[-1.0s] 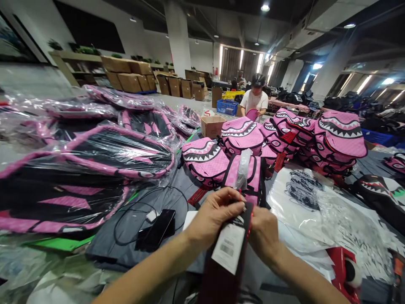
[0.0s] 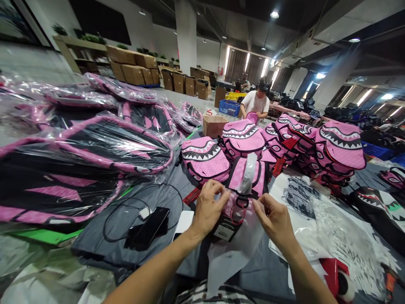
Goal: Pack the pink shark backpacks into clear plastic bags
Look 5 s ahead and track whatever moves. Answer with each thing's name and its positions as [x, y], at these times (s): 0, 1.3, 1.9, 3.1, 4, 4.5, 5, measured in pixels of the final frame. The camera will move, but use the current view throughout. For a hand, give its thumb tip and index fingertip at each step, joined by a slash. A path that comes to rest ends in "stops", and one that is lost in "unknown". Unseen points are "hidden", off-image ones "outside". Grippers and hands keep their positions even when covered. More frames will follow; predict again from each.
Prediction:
pink shark backpack: [246, 190] [244, 188] [243, 185] [241, 188] hidden hidden [232, 193]
white tissue wrapping sheet: [233, 249] [229, 219] [236, 207] [242, 244] hidden hidden [235, 215]
right hand: [253, 202]/[259, 214] [237, 193]/[229, 199] [243, 196]/[234, 199] [249, 199]/[246, 204] outside outside [305, 256]/[303, 272]

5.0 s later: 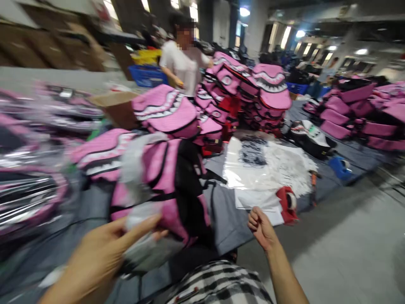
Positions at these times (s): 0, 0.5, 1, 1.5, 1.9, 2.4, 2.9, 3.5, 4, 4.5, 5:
pink shark backpack: [161, 190] [135, 191] [136, 190] [139, 189] [125, 195] [111, 206] [97, 210] [126, 195] [162, 205] [184, 181] [198, 201]
white tissue wrapping sheet: [144, 232] [167, 227] [168, 239] [172, 258] [155, 249] [161, 243] [168, 258] [173, 252] [176, 235] [176, 235] hidden
left hand: [170, 209]/[164, 225] [142, 225]/[160, 228] [130, 216]/[160, 230] [149, 211]/[157, 229] [119, 222]/[143, 253] [127, 218]/[143, 247] [121, 222]/[126, 268] [126, 234]/[154, 255] [121, 167]/[148, 153] [141, 214]/[153, 214] [201, 255]/[197, 262]
right hand: [256, 204]/[259, 216] [152, 206]/[163, 213] [151, 212]/[161, 217] [156, 219]/[156, 221] [136, 228]/[135, 234] [129, 233]/[118, 238] [126, 233]/[148, 260] [136, 223]/[114, 252] [187, 276]/[184, 283] [231, 203]/[229, 197] [184, 213]/[187, 203]

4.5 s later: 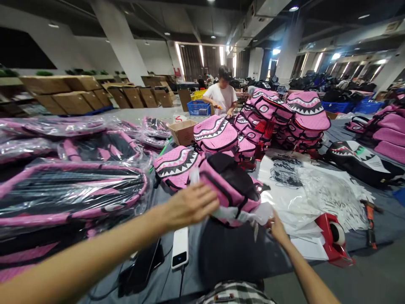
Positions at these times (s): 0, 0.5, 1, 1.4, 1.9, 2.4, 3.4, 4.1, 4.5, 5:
pink shark backpack: [229, 190] [234, 213] [232, 206] [231, 202] [233, 206] [233, 203] [243, 180] [232, 193] [232, 199] [232, 193]
left hand: [210, 206]/[214, 209] [236, 267]/[231, 274] [202, 169]/[202, 174] [202, 171]/[200, 174] [224, 166]/[222, 171] [225, 170]/[225, 171] [251, 187]/[257, 183] [245, 212]/[248, 209] unknown
right hand: [265, 220]/[262, 214] [222, 221]/[224, 212] [205, 242]/[204, 233] [210, 181]/[213, 183] [227, 211]/[224, 217] [255, 184]/[256, 187] unknown

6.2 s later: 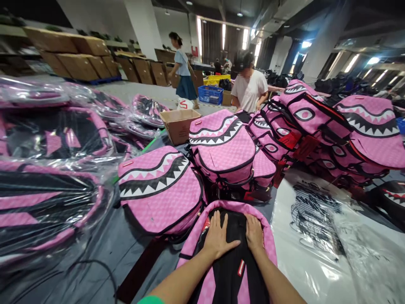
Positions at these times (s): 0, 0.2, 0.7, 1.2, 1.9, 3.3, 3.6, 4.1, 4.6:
pink shark backpack: [231, 258] [233, 259] [231, 297] [226, 283] [227, 290] [223, 292] [223, 290] outside outside
clear plastic bag: [310, 236] [310, 236] [310, 236] [310, 236] [310, 236] [313, 241] [311, 237] [320, 288] outside
left hand: [238, 243]/[226, 216] [239, 241]/[227, 215] [239, 232]/[232, 212] outside outside/[228, 283] [232, 288]/[239, 265] [232, 288]/[238, 265] outside/[259, 289] outside
right hand: [249, 223]/[243, 216] [256, 219]/[254, 209] [253, 241]/[253, 225] [229, 298]/[225, 276] outside [290, 253]/[294, 258] [308, 246]/[306, 255] [273, 290]/[271, 298] outside

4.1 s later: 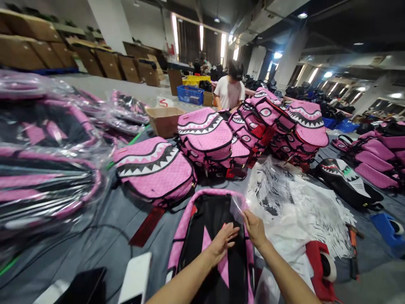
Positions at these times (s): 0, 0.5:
clear plastic bag: [266, 203] [234, 230]
left hand: [232, 222]/[235, 222] [201, 261]/[191, 277]
right hand: [242, 214]/[242, 222] [223, 252]/[225, 264]

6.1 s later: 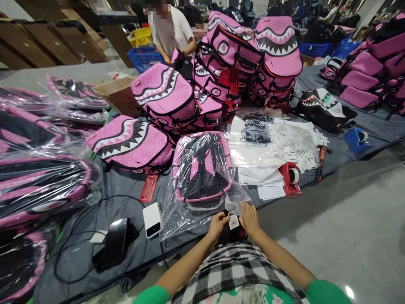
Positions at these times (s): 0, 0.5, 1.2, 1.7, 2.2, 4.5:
pink shark backpack: [202, 171] [202, 171] [202, 171] [202, 171] [202, 171] [209, 179]
white tissue wrapping sheet: [233, 205] [230, 214] [236, 222] [246, 219] [243, 232] hidden
clear plastic bag: [201, 186] [201, 186] [201, 186] [201, 180] [202, 179] [213, 187]
left hand: [232, 217]/[224, 223] [231, 217]/[231, 219] [233, 220]/[228, 227] [232, 218]/[231, 221] [240, 225]/[241, 227] [233, 213]/[231, 206]
right hand: [241, 218]/[238, 205] [236, 226]/[236, 231] [235, 233]/[238, 235] [241, 233]/[243, 238] [240, 245]/[239, 244] [261, 214]/[258, 213]

